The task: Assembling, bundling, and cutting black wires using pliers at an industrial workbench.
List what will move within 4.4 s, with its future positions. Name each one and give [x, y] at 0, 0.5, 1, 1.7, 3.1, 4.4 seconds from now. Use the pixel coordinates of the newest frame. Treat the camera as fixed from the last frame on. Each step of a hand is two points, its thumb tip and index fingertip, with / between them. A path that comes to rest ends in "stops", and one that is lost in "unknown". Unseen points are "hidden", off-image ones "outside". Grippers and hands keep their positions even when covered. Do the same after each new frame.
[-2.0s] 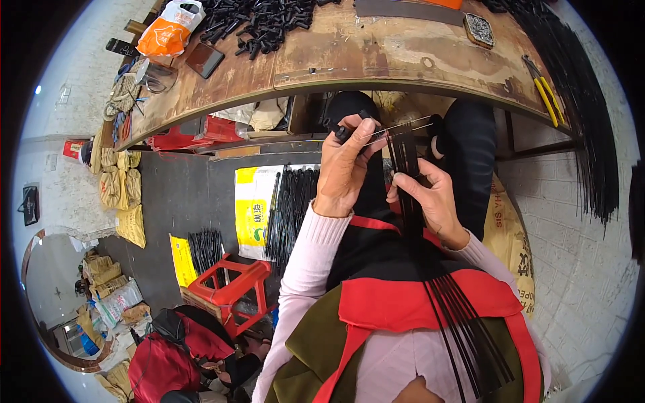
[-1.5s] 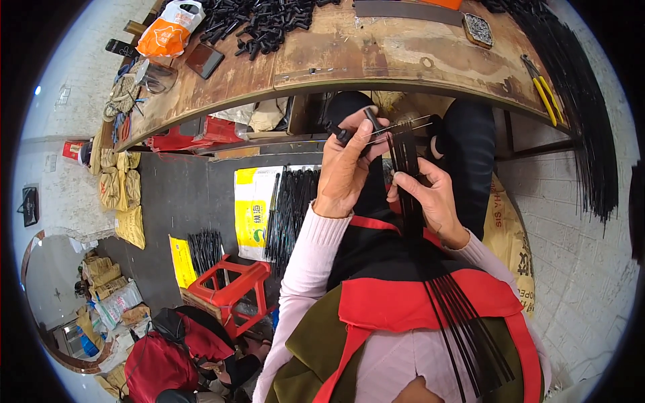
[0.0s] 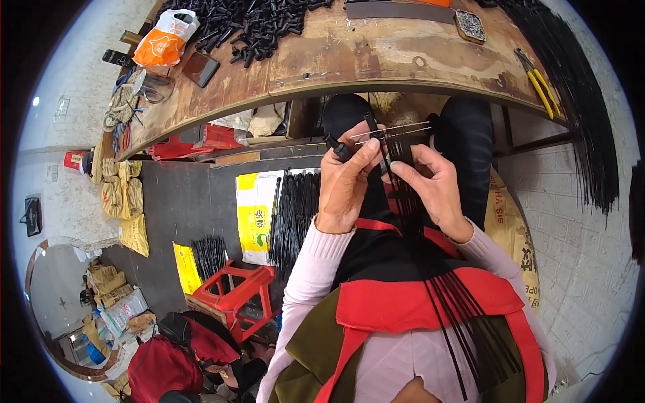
black plastic sleeve: [339, 148] [341, 146] [343, 149] [347, 148] [372, 103] [367, 105]
left hand: [372, 143]/[371, 125] [370, 140]/[370, 121] [366, 142]/[372, 126] [355, 126]/[367, 108] [370, 108]/[382, 96] [368, 110]/[370, 96]
right hand: [396, 166]/[393, 155] [395, 161]/[389, 153] [392, 165]/[384, 161] [393, 161]/[381, 151] [396, 163]/[382, 148] [395, 158]/[380, 145]

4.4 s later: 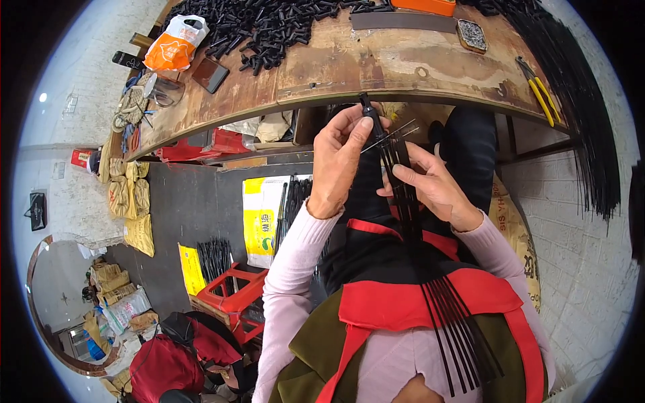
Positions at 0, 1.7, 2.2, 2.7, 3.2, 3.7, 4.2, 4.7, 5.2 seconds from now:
bundle of thin black rods: [411, 232] [383, 168] [372, 159] [366, 160] [377, 153] [371, 158] [371, 150] [378, 155] [368, 153]
black plastic sleeve: [371, 116] [351, 99] [346, 95] [340, 99] [365, 77] [363, 78] [368, 86] [388, 95] [370, 91]
left hand: [372, 121]/[373, 106] [366, 137]/[360, 114] [362, 130]/[359, 105] [352, 125]/[353, 109] [343, 114]/[358, 105] [386, 131]/[374, 118] [388, 132]/[378, 118] [403, 146]/[391, 124] [394, 142]/[387, 124]
right hand: [397, 166]/[383, 154] [385, 155]/[380, 143] [381, 146]/[374, 138] [378, 144]/[368, 138] [389, 134]/[384, 125] [388, 144]/[390, 132] [438, 105]/[421, 101] [399, 103]/[374, 64] [426, 86]/[404, 52]

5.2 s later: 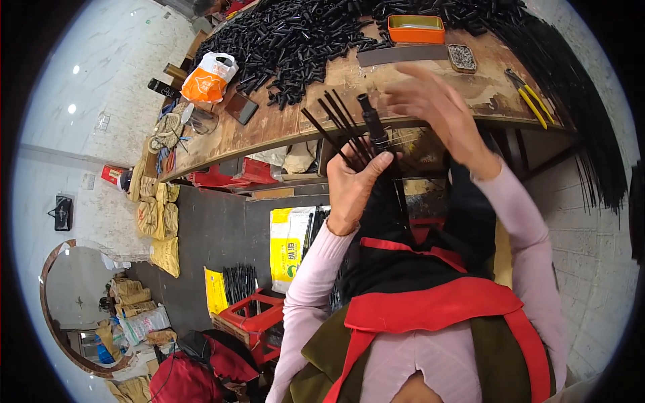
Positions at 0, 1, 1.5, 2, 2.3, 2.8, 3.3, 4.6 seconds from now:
bundle of thin black rods: [373, 168] [374, 173] [372, 174] [375, 175] [380, 179] [370, 177] [374, 175] [396, 183]
black plastic sleeve: [371, 117] [360, 110] [353, 115] [359, 118] [359, 123] [356, 125] [360, 134] [389, 143]
yellow-handled pliers: [527, 94] [527, 94] [527, 94] [527, 94] [527, 94] [527, 94] [527, 94] [449, 182]
left hand: [393, 157]/[387, 144] [386, 146]/[381, 138] [385, 143]/[381, 138] [391, 148]/[387, 141] [392, 152]/[387, 142] [383, 156]/[384, 152] [392, 163]/[397, 159] [413, 174]/[420, 156]
right hand: [411, 108]/[394, 82] [385, 157]/[385, 150] [382, 158]/[387, 153] [388, 160]/[392, 158] [389, 163]/[390, 160] [385, 165]/[376, 162] [426, 183]/[418, 175] [464, 186]/[435, 153]

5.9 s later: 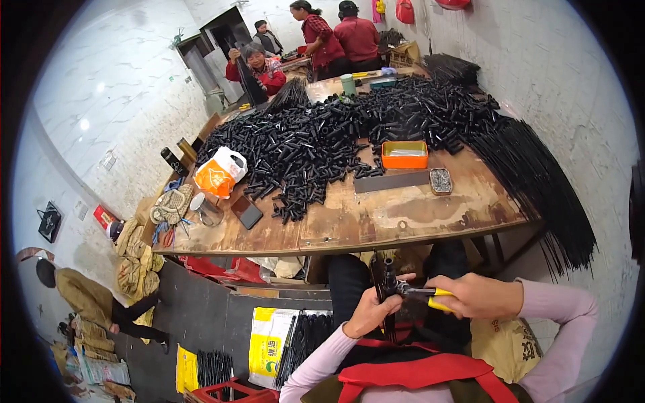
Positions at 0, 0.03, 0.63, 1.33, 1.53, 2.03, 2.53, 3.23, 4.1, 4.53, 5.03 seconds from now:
bundle of thin black rods: [384, 297] [384, 299] [382, 297] [380, 287] [372, 286] [377, 284] [380, 285] [383, 286] [380, 291] [384, 282] [381, 283]
black plastic sleeve: [389, 272] [392, 274] [388, 275] [383, 257] [371, 254] [377, 255] [384, 256] [387, 256] [386, 267] [393, 256] [393, 259]
yellow-handled pliers: [431, 296] [434, 301] [433, 302] [427, 282] [417, 283] [427, 273] [430, 272] [431, 275] [431, 296] [431, 289] [434, 288]
left hand: [404, 296]/[410, 278] [404, 299]/[411, 280] [396, 304]/[400, 293] [397, 282]/[399, 282] [389, 280]/[394, 270] [394, 279]/[394, 282] [397, 282]/[397, 284] [402, 281]/[398, 283] [401, 292]/[399, 291] [401, 277]/[403, 261] [407, 286]/[412, 271]
right hand: [436, 308]/[436, 291] [436, 316]/[436, 304] [435, 293]/[452, 330] [425, 294]/[446, 301] [419, 297]/[424, 300] [440, 279]/[417, 258] [440, 288]/[421, 260] [446, 282]/[429, 254] [430, 320]/[425, 293] [440, 310]/[433, 294] [446, 306]/[443, 289]

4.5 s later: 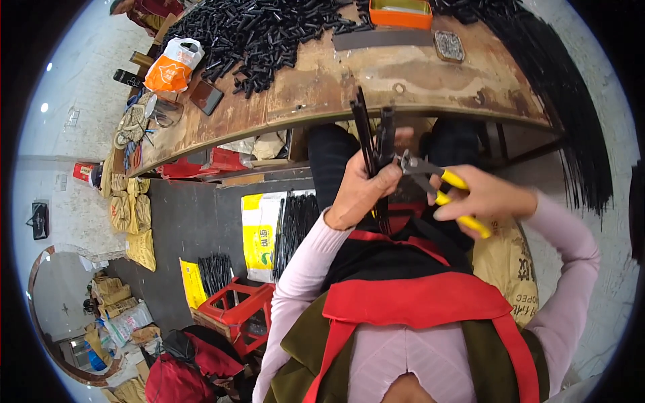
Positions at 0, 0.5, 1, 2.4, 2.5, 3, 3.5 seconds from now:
bundle of thin black rods: [375, 167] [371, 168] [364, 172] [360, 223] [355, 172] [382, 141] [374, 163]
black plastic sleeve: [386, 131] [387, 136] [372, 131] [368, 217] [350, 145] [384, 106] [377, 127]
yellow-handled pliers: [441, 185] [446, 185] [434, 182] [438, 222] [439, 160] [446, 47] [464, 48]
left hand: [398, 162]/[400, 139] [407, 176]/[413, 155] [392, 168]/[404, 153] [384, 230]/[385, 203] [384, 181]/[386, 156] [399, 131]/[403, 128] [392, 155]/[398, 149]
right hand: [449, 215]/[440, 189] [457, 210]/[454, 186] [445, 208]/[440, 182] [442, 229]/[452, 236] [449, 161]/[450, 152] [458, 52]/[455, 46] [448, 65]/[447, 65]

